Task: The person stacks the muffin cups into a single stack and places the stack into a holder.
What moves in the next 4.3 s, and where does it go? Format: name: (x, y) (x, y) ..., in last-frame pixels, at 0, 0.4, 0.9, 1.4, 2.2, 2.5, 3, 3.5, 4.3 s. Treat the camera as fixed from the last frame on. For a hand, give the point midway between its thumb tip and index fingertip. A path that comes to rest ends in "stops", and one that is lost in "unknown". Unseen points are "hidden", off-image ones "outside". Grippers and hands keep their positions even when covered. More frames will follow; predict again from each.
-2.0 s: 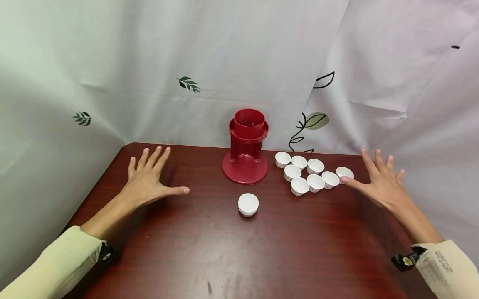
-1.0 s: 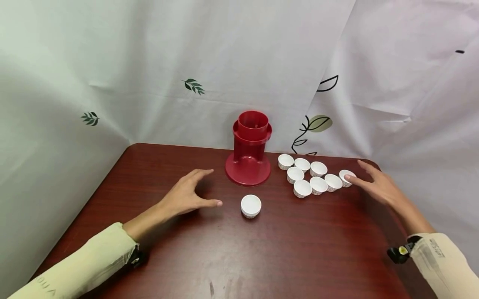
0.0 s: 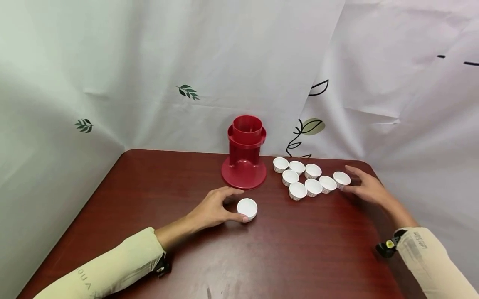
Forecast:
white paper muffin cup: (341, 179) (341, 179) (341, 179) (344, 177) (345, 166) (338, 163) (322, 162) (305, 167) (284, 177)
right hand: (342, 178) (342, 179) (340, 178) (342, 177) (341, 166) (335, 163) (320, 162) (302, 167) (282, 177)

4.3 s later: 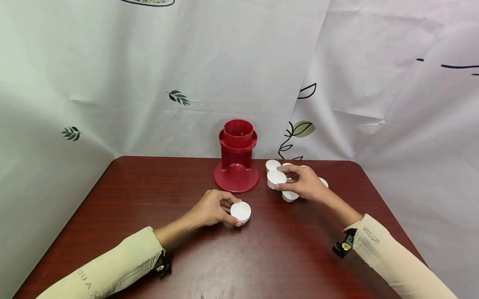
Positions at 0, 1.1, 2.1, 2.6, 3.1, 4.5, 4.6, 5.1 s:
white paper muffin cup: (276, 179) (259, 190) (243, 202) (241, 206) (241, 210) stops
right hand: (274, 179) (254, 191) (239, 206) (237, 210) stops

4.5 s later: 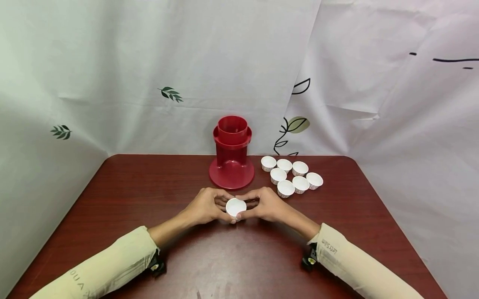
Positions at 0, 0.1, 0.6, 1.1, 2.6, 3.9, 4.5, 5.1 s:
right hand: (232, 211) (232, 210) (233, 209) (234, 208) (259, 189) (281, 177) (292, 175) (301, 174)

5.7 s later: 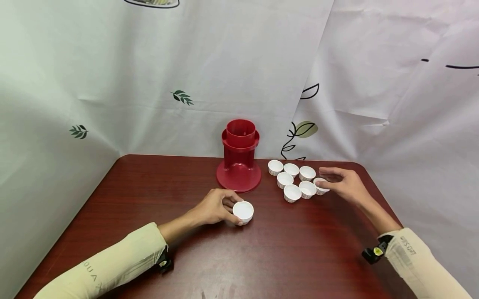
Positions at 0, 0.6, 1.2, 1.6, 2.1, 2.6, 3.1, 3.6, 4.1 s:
white paper muffin cup: (321, 186) (321, 186) (321, 186) (321, 186) (322, 185) (326, 183) (328, 178) (329, 173) (329, 170)
right hand: (317, 177) (320, 180) (318, 184) (318, 184) (318, 185) (322, 183) (324, 178) (325, 174) (324, 170)

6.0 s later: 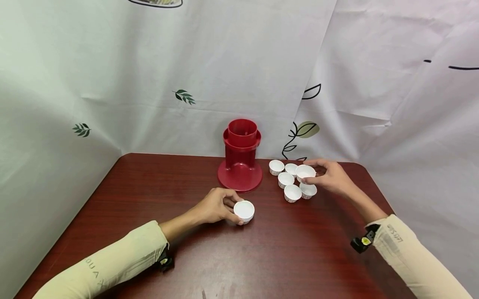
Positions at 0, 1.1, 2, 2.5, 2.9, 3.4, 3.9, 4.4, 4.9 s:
white paper muffin cup: (305, 174) (294, 179) (289, 181) (285, 183) (283, 183) (281, 185) (274, 189) (267, 193) (261, 197)
right hand: (301, 173) (289, 179) (286, 181) (280, 184) (279, 184) (276, 186) (269, 190) (262, 195) (254, 200)

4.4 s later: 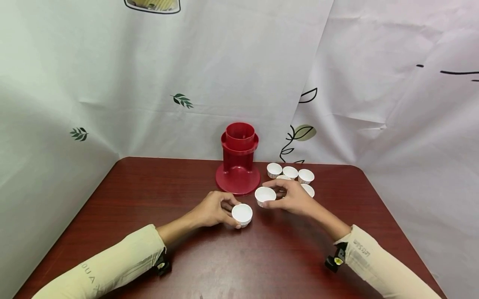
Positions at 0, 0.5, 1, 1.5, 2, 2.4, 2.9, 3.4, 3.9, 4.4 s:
white paper muffin cup: (265, 196) (259, 201) (249, 204) (244, 206) (242, 212) stops
right hand: (260, 198) (252, 203) (243, 206) (238, 209) (237, 214) (238, 215) (239, 217) (238, 216) (243, 210) (256, 202)

